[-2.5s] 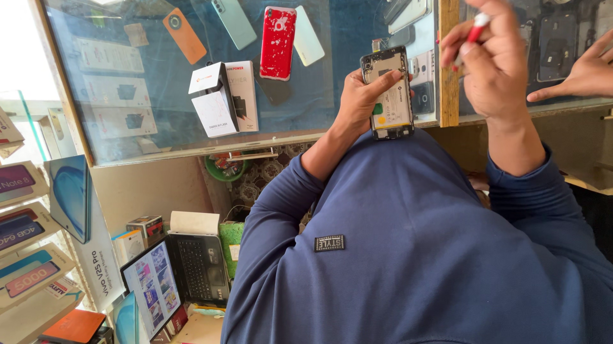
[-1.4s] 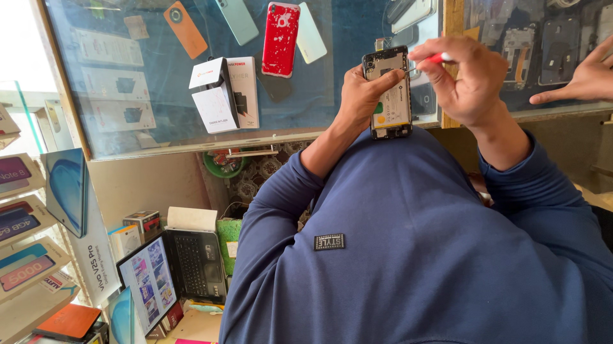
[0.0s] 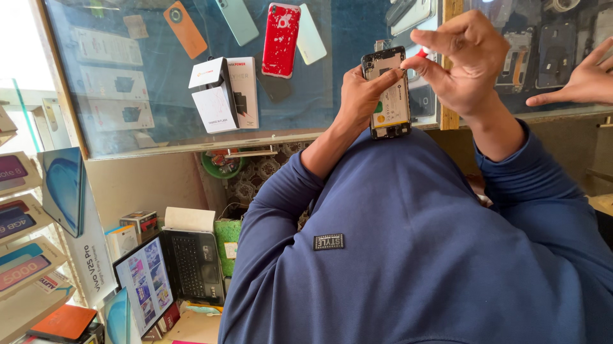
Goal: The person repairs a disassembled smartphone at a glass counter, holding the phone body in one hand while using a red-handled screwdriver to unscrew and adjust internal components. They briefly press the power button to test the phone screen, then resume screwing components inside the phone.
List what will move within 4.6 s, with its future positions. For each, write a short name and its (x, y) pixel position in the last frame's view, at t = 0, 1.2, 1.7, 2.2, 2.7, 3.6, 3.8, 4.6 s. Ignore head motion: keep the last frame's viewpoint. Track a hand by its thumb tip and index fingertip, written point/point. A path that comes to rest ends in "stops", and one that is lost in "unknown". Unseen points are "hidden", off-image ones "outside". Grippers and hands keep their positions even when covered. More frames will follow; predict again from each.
red-handled screwdriver: (420, 56) (424, 69) (426, 69) (426, 70) (424, 77) (424, 80) (419, 82) (426, 71)
left hand: (398, 72)/(395, 66) (398, 73)/(396, 67) (401, 77)/(399, 70) (400, 78)/(396, 72) (401, 75)/(397, 71) (388, 82)/(395, 70) stops
right hand: (409, 52)/(415, 32) (406, 71)/(413, 67) (410, 76)/(421, 70) (408, 74)/(420, 71) (404, 79)/(417, 72) (403, 76)/(414, 73) (398, 79)/(411, 74) (398, 74)/(410, 69)

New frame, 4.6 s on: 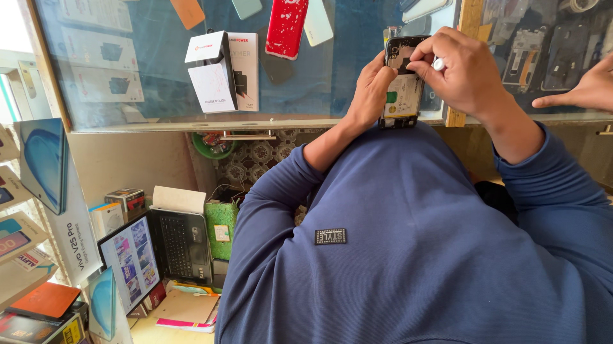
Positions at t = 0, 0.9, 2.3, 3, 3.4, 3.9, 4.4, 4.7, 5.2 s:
red-handled screwdriver: (439, 64) (449, 41) (439, 49) (438, 50) (434, 53) (414, 65) hidden hidden hidden
left hand: (393, 70)/(409, 57) (400, 68)/(407, 61) (398, 67)/(405, 58) (398, 68)/(405, 58) (396, 68)/(404, 59) (397, 67)/(403, 60) (395, 60)/(405, 59) stops
right hand: (409, 65)/(422, 61) (454, 36)/(469, 15) (435, 48)/(449, 29) (434, 49)/(446, 29) (429, 52)/(440, 34) (399, 68)/(414, 48) (398, 64)/(402, 50) (408, 55)/(401, 47) (404, 68)/(410, 53)

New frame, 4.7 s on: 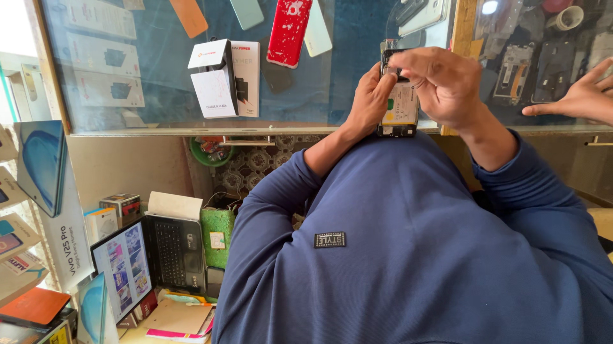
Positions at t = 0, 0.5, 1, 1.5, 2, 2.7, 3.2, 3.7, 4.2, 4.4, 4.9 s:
disassembled black smartphone: (400, 94) (402, 94) (401, 94) (400, 91) (399, 94) (401, 97) (399, 97) (397, 95) (393, 82) (392, 80) (385, 64)
red-handled screwdriver: hidden hidden hidden (415, 72) (420, 73) (415, 77) (412, 78) (422, 68) (431, 67) (422, 78) (424, 79)
left hand: (395, 69)/(405, 68) (394, 71)/(405, 68) (390, 77)/(403, 65) (377, 58)/(404, 38) (376, 55)/(410, 33) (379, 58)/(416, 46) (377, 56)/(414, 41) (377, 54)/(414, 36) (366, 42)/(403, 21) (362, 41)/(401, 19) (373, 38)/(377, 32)
right hand: (404, 64)/(397, 56) (400, 76)/(406, 62) (401, 76)/(404, 73) (417, 68)/(413, 60) (416, 75)/(421, 61) (410, 85)/(417, 67) (412, 82)/(417, 70) (419, 70)/(427, 55) (429, 72)/(394, 67) (418, 85)/(384, 82) (402, 85)/(398, 66)

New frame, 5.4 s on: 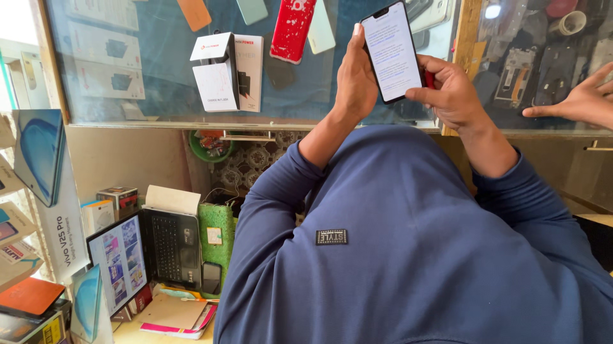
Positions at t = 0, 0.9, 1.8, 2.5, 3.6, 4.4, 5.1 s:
disassembled black smartphone: (392, 53) (394, 51) (397, 47) (399, 42) (395, 42) stops
red-handled screwdriver: (428, 79) (430, 78) (428, 70) (432, 65) (431, 65) (415, 88) (420, 81)
left hand: (356, 31)/(388, 26) (358, 31)/(380, 26) (363, 23)/(389, 9) (372, 32)/(397, 30) (364, 28)/(385, 33) (367, 29)/(390, 36) (376, 28)/(395, 13)
right hand: (407, 91)/(403, 60) (402, 88)/(404, 51) (386, 97)/(406, 46) (387, 89)/(409, 46) (383, 93)/(419, 30) (422, 52)/(412, 50) (405, 71)/(410, 57)

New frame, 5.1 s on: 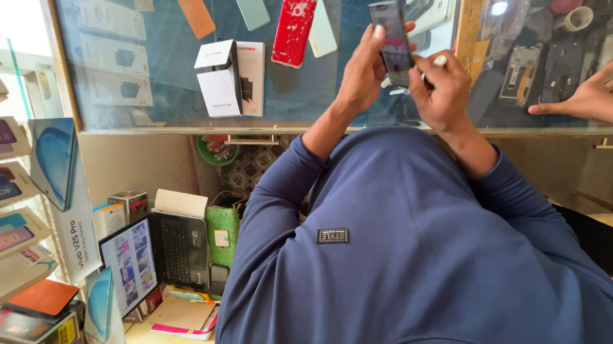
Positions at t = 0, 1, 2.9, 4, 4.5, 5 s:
disassembled black smartphone: (394, 43) (395, 65) (313, 88) (360, 94) (356, 98) (354, 100)
red-handled screwdriver: (421, 82) (482, 39) (415, 91) (393, 36) stops
light wooden cabinet door: (554, 157) (554, 157) (554, 157) (547, 159) (562, 157) (599, 156)
left hand: (376, 31)/(395, 15) (362, 31)/(419, 21) (320, 68)/(322, 64) (375, 74)/(372, 68) (368, 79)/(365, 72) (362, 79)/(358, 74)
right hand: (406, 72)/(411, 58) (427, 73)/(443, 26) (428, 84)/(425, 81) outside outside (585, 67)/outside

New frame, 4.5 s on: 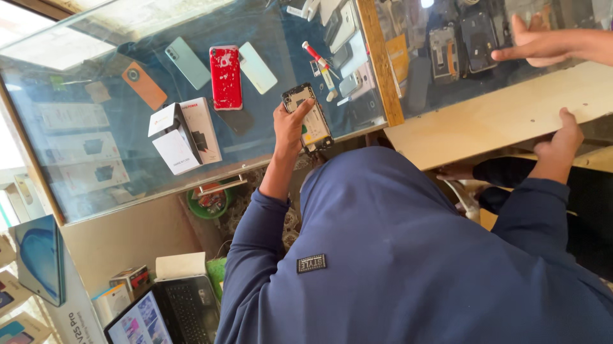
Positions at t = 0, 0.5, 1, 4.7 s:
light wooden cabinet door: (508, 113) (523, 97) stops
left hand: (311, 98)/(308, 94) (306, 100)/(302, 97) (307, 103)/(303, 101) (305, 109)/(302, 107)
right hand: (573, 82)/(570, 71) (498, 29)/outside (468, 14)/outside (459, 2)/(465, 7)

